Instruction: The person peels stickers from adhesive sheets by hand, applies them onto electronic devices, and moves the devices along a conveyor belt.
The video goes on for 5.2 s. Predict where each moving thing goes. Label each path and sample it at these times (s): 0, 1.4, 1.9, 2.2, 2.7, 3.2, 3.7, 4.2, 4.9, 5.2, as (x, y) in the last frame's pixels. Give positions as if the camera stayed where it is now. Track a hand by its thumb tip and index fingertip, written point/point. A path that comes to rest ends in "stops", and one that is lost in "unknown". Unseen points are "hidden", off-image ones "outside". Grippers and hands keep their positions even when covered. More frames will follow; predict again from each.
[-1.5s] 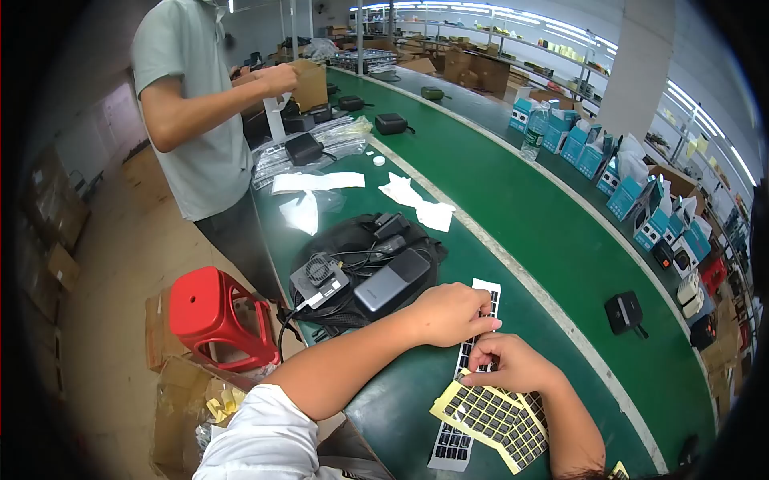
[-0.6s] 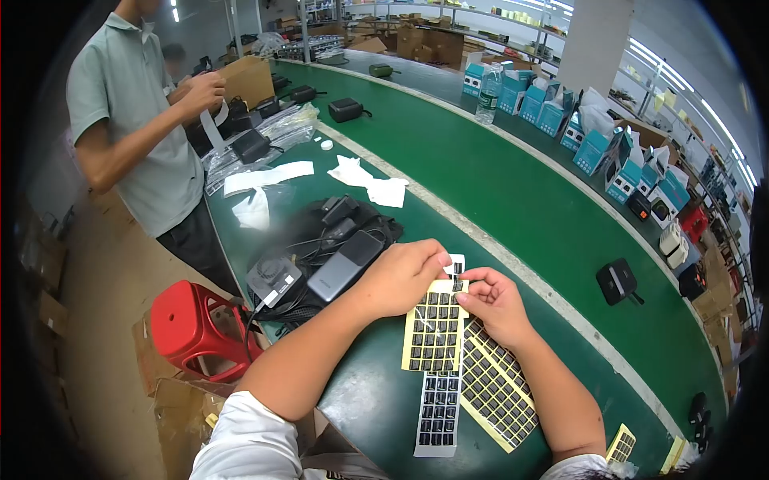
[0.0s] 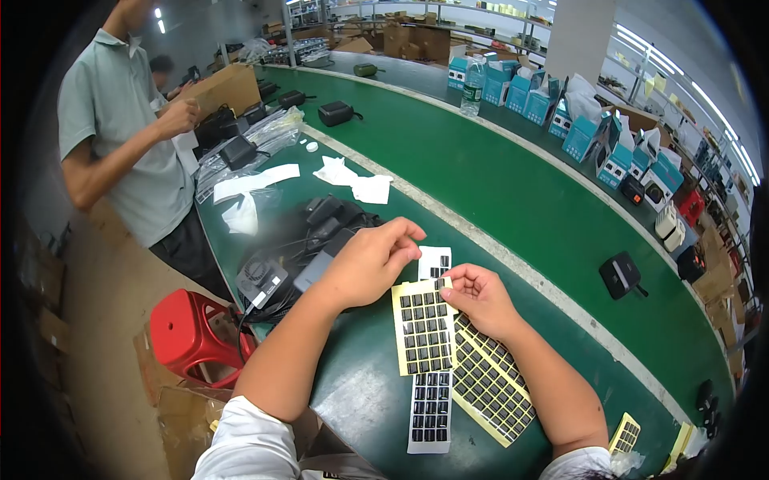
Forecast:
short yellow sticker sheet: (424, 326) (458, 302) (450, 315) (453, 317) (455, 321) (458, 319) (459, 317) (456, 318) (449, 321) (449, 322)
left hand: (413, 252)/(418, 237) (424, 243)/(418, 222) (438, 268)/(433, 245) (440, 274)/(437, 256) (442, 292)/(439, 281) (443, 285)/(436, 278) (439, 277)/(434, 271) (432, 258)/(427, 251) (130, 427)/(136, 426) (160, 423)/(162, 423)
right hand: (441, 293)/(440, 282) (463, 268)/(457, 252) (439, 297)/(439, 269) (442, 288)/(445, 265) (450, 285)/(450, 264) (452, 280)/(457, 262) (454, 276)/(459, 260) (450, 286)/(443, 263) (456, 304)/(439, 274) (456, 303)/(443, 272)

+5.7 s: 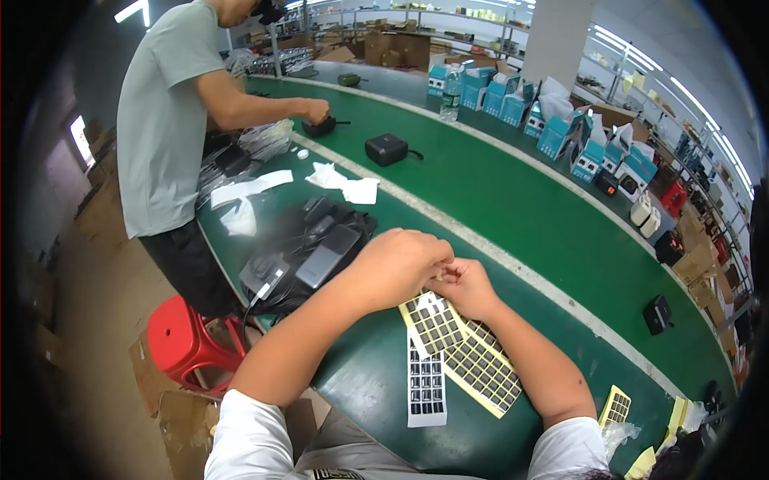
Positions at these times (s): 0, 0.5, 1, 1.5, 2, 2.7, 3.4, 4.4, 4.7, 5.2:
short yellow sticker sheet: (434, 322) (417, 316) (415, 325) (418, 321) (433, 329) (433, 329) (433, 329) (434, 299) (431, 289) (438, 289)
black portable speaker with strap: (386, 149) (386, 149) (386, 149) (386, 149) (386, 149) (436, 230) (436, 229) (538, 222) stops
left hand: (435, 271)/(438, 263) (422, 260)/(427, 239) (422, 283)/(427, 256) (417, 266)/(422, 243) (430, 263)/(436, 245) (435, 262)/(405, 222) (436, 261)/(402, 231) (422, 296)/(428, 261) (429, 274)/(422, 258) (431, 267)/(426, 256)
right hand: (426, 286)/(423, 275) (423, 285)/(434, 291) (418, 301)/(425, 295) (423, 295)/(434, 295) (411, 183)/(444, 142) (438, 293)/(463, 232) (436, 291)/(458, 238) (446, 280)/(448, 228) (439, 274)/(442, 262) (444, 270)/(446, 269)

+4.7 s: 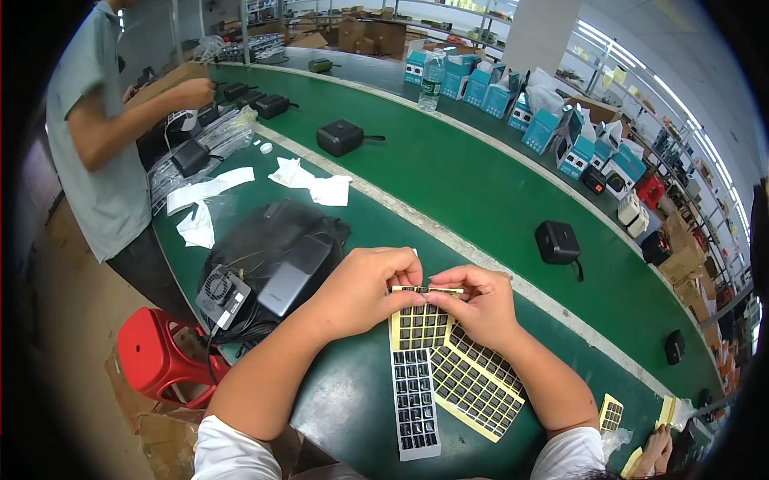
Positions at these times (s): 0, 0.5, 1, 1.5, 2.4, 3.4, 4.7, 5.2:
short yellow sticker sheet: (421, 319) (429, 317) (425, 336) (423, 355) stops
black portable speaker with strap: (339, 137) (339, 137) (339, 137) (339, 137) (345, 172) (405, 229) (414, 244) (425, 246)
left hand: (418, 301)/(410, 283) (422, 295)/(414, 280) (407, 286)/(403, 281) (451, 318)/(469, 283) (364, 222)/(334, 200) (401, 272)/(377, 244) (393, 281)/(349, 255) (408, 283)/(376, 250)
right hand: (429, 298)/(432, 283) (434, 292)/(436, 289) (424, 301)/(426, 300) (470, 233)/(464, 228) (382, 210)/(414, 160) (402, 310)/(439, 214) (404, 317)/(446, 214) (411, 320)/(451, 209)

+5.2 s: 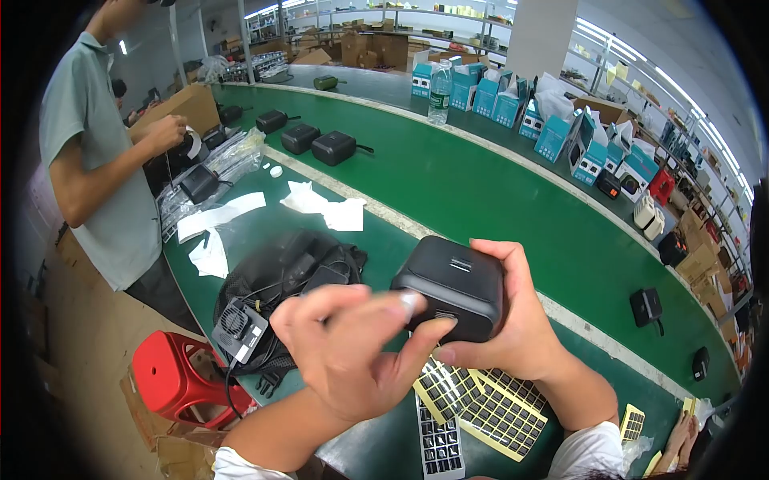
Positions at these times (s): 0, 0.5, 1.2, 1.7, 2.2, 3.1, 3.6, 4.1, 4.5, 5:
black portable speaker with strap: (451, 288) (485, 226) (604, 286) stops
small black sticker: (446, 317) (476, 238) hidden hidden hidden hidden hidden hidden hidden hidden
left hand: (433, 322)/(400, 300) (359, 238)/(310, 206) (426, 320)/(372, 267) unknown
right hand: (436, 358)/(474, 240) (470, 261)/(505, 206) unknown

